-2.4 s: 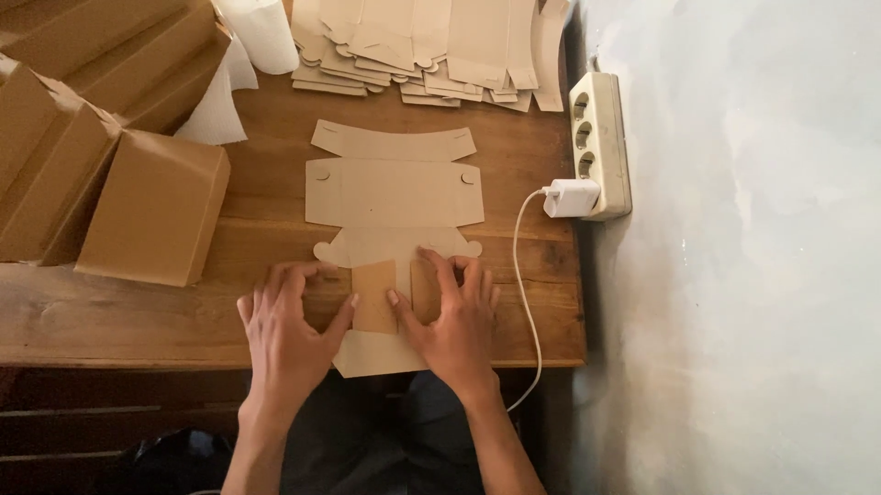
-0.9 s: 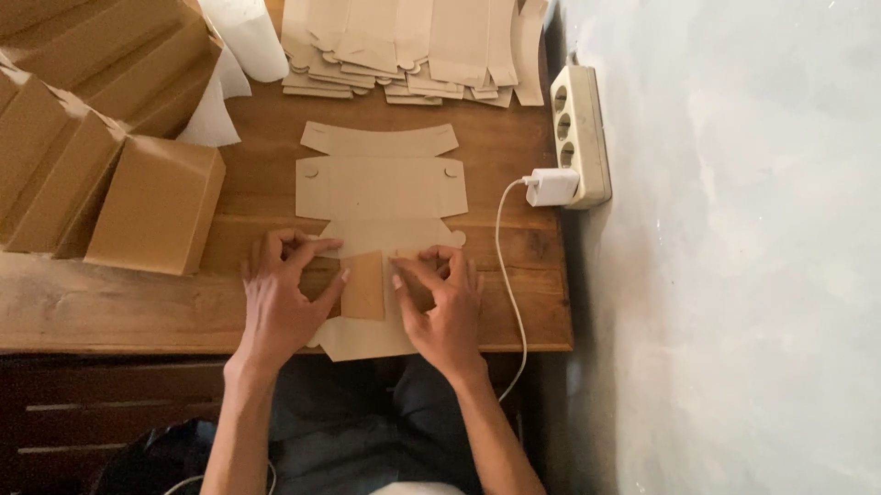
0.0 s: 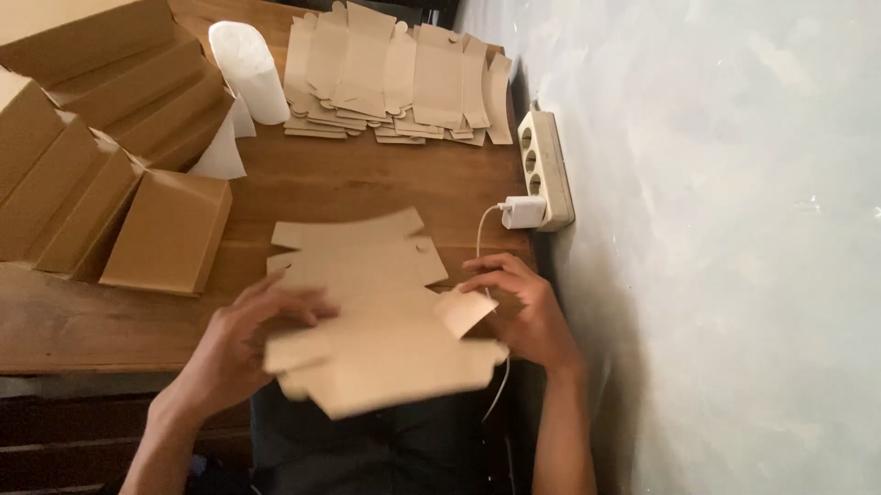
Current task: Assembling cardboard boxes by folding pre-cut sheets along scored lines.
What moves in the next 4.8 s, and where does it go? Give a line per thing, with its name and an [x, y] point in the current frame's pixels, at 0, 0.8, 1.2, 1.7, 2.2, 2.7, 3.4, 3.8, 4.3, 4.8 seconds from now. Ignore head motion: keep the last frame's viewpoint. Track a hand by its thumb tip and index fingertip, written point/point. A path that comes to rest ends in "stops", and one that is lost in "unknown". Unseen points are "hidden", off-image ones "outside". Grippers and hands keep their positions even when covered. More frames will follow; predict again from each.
flat pre-cut cardboard box sheet: [374, 309] [357, 313] stops
left hand: [325, 362]/[316, 320] [356, 314]/[328, 261] [391, 318]/[372, 268] [394, 322]/[375, 272] [395, 322]/[373, 275] [396, 323]/[375, 273] [390, 331]/[371, 276] [391, 328]/[369, 271] stops
right hand: [460, 318]/[460, 289] [404, 272]/[409, 274] [391, 287]/[399, 270] [398, 246]/[423, 247] [399, 284]/[426, 279] [395, 255]/[427, 249] [394, 299]/[426, 296] [389, 260]/[424, 262] [389, 255]/[416, 249] [392, 284]/[419, 276]

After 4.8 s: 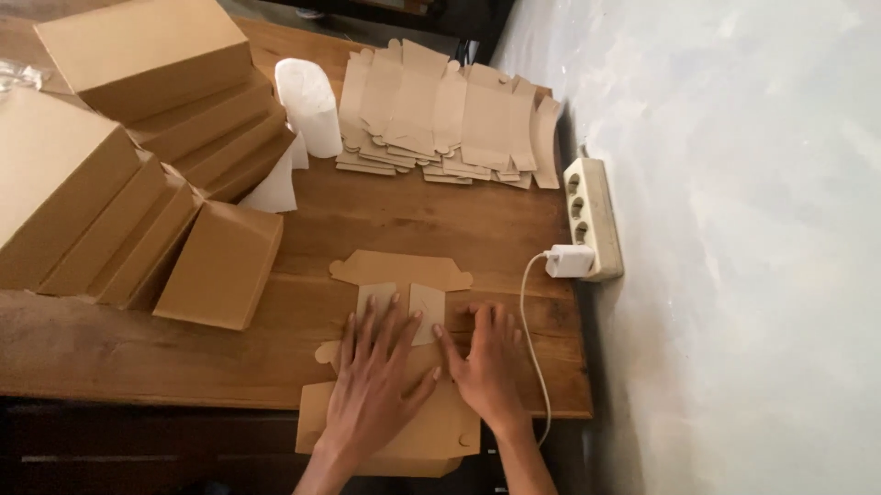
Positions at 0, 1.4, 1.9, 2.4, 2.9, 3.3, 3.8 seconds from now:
left hand: [436, 370]/[419, 313] [439, 370]/[416, 309] [374, 344]/[363, 292] [355, 299]/[335, 283] [358, 301]/[348, 295] [361, 328]/[348, 321] [359, 286]/[349, 281]
right hand: [437, 329]/[463, 321] [434, 297]/[442, 284] [386, 298]/[414, 280] [388, 302]/[416, 281] [390, 299]/[409, 315] stops

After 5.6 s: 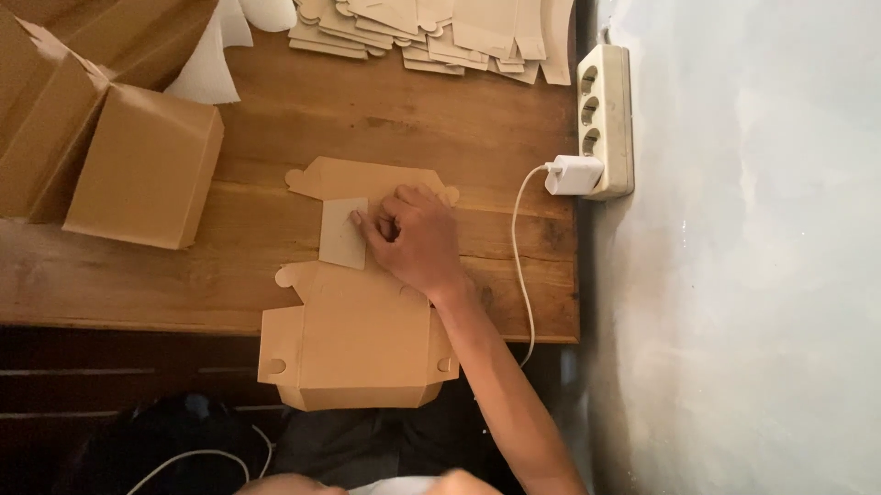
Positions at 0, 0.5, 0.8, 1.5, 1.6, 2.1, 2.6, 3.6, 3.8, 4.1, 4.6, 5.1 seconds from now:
flat pre-cut cardboard box sheet: [366, 285] [364, 285] [362, 284] [363, 283] [363, 284] [364, 283] [363, 283] [366, 282] [365, 283] [365, 284] [373, 289] [181, 196]
left hand: [426, 486]/[435, 488] [312, 247]/[291, 239] [317, 238]/[296, 220] [319, 229]/[299, 214] [320, 246]/[300, 230] [316, 224]/[297, 207] [321, 235]/[302, 219] [318, 207]/[303, 191] [319, 225]/[305, 211] [320, 248]/[305, 232] [369, 283]/[335, 220] [87, 141]/[85, 118]
right hand: [361, 213]/[384, 231] [358, 214]/[382, 233] [356, 214]/[380, 232] [359, 212]/[380, 230] [359, 211]/[380, 230] [358, 212]/[380, 231] [359, 210]/[378, 229] [359, 212]/[380, 230] [362, 211]/[380, 231] [373, 229]/[385, 224] [464, 252]/[465, 219] [479, 224]/[477, 182]

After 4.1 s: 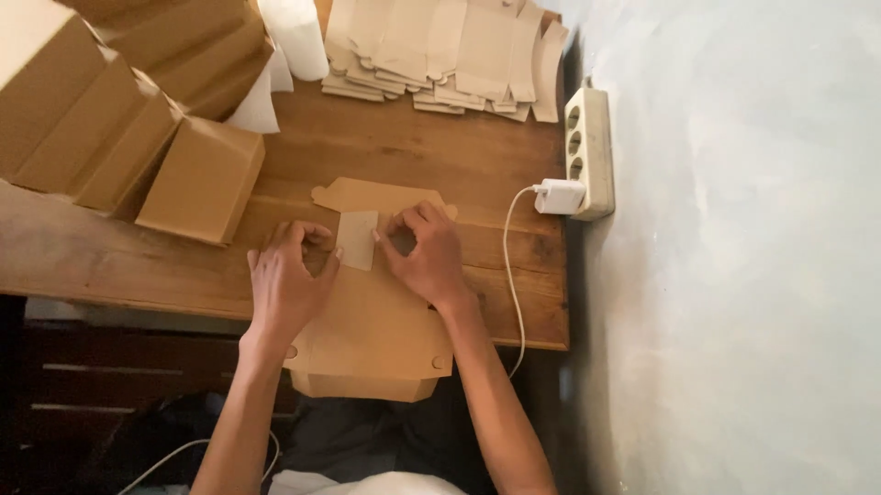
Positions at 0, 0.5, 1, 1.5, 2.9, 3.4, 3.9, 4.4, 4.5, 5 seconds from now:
flat pre-cut cardboard box sheet: [374, 287] [380, 289] [241, 184] [349, 270] [360, 250] stops
left hand: [338, 255]/[326, 241] [377, 284]/[352, 230] [188, 142]/[189, 127] [415, 354]/[424, 317] [428, 286]/[430, 239] [426, 286]/[428, 237] stops
right hand: [383, 239]/[393, 235] [459, 258]/[461, 231] [464, 224]/[464, 191] [487, 258]/[467, 246] [447, 223]/[461, 235] [440, 273]/[456, 287] [443, 230]/[459, 239] [440, 261]/[453, 268] [439, 283]/[451, 287] [442, 233]/[458, 238]

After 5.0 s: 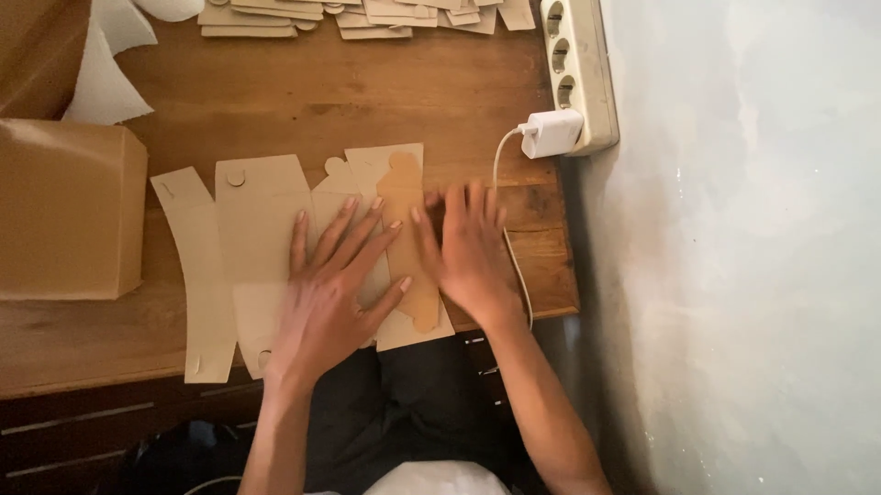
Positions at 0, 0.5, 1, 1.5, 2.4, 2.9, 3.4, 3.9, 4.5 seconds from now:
flat pre-cut cardboard box sheet: [314, 260] [312, 262] [312, 263] [312, 263] [316, 260] [310, 270] [342, 304] [313, 285] [324, 245]
left hand: [406, 278]/[399, 226] [405, 279]/[397, 228] [406, 279]/[398, 229] [406, 278]/[399, 229] [403, 279]/[395, 227] [394, 283]/[363, 213] outside/[338, 406] [432, 354]/[416, 283] [412, 282]/[405, 221]
right hand: [417, 210]/[436, 209] [418, 232]/[434, 230] [421, 265]/[442, 251] [414, 184]/[434, 173] [416, 226]/[430, 203] [464, 257]/[445, 232] [510, 284]/[536, 246] [454, 245]/[455, 242] [419, 261]/[415, 255]

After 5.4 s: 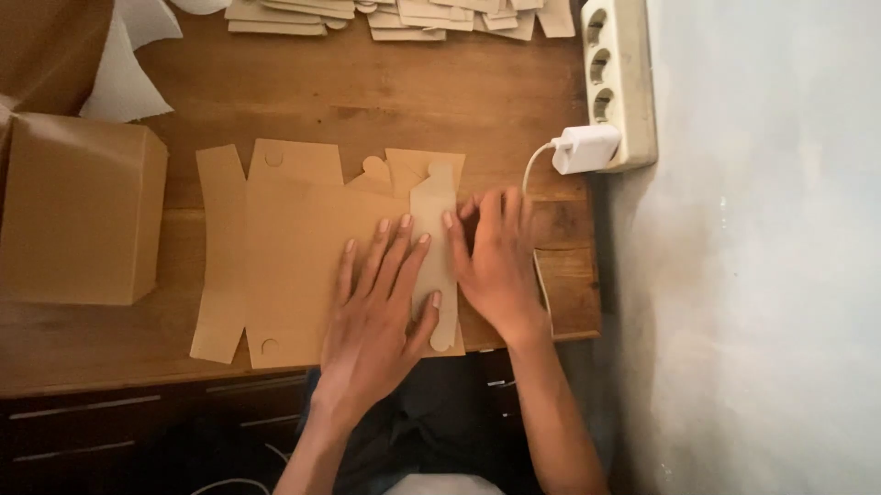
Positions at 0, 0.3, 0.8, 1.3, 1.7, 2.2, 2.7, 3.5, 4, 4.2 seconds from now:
right hand: [450, 214]/[469, 224] [450, 280]/[467, 287] [447, 225]/[465, 223] [448, 256]/[463, 256] [449, 283]/[463, 283] [451, 204]/[464, 202] [448, 286]/[460, 253] [451, 207]/[471, 178] [450, 284]/[461, 249] [448, 291]/[463, 257]

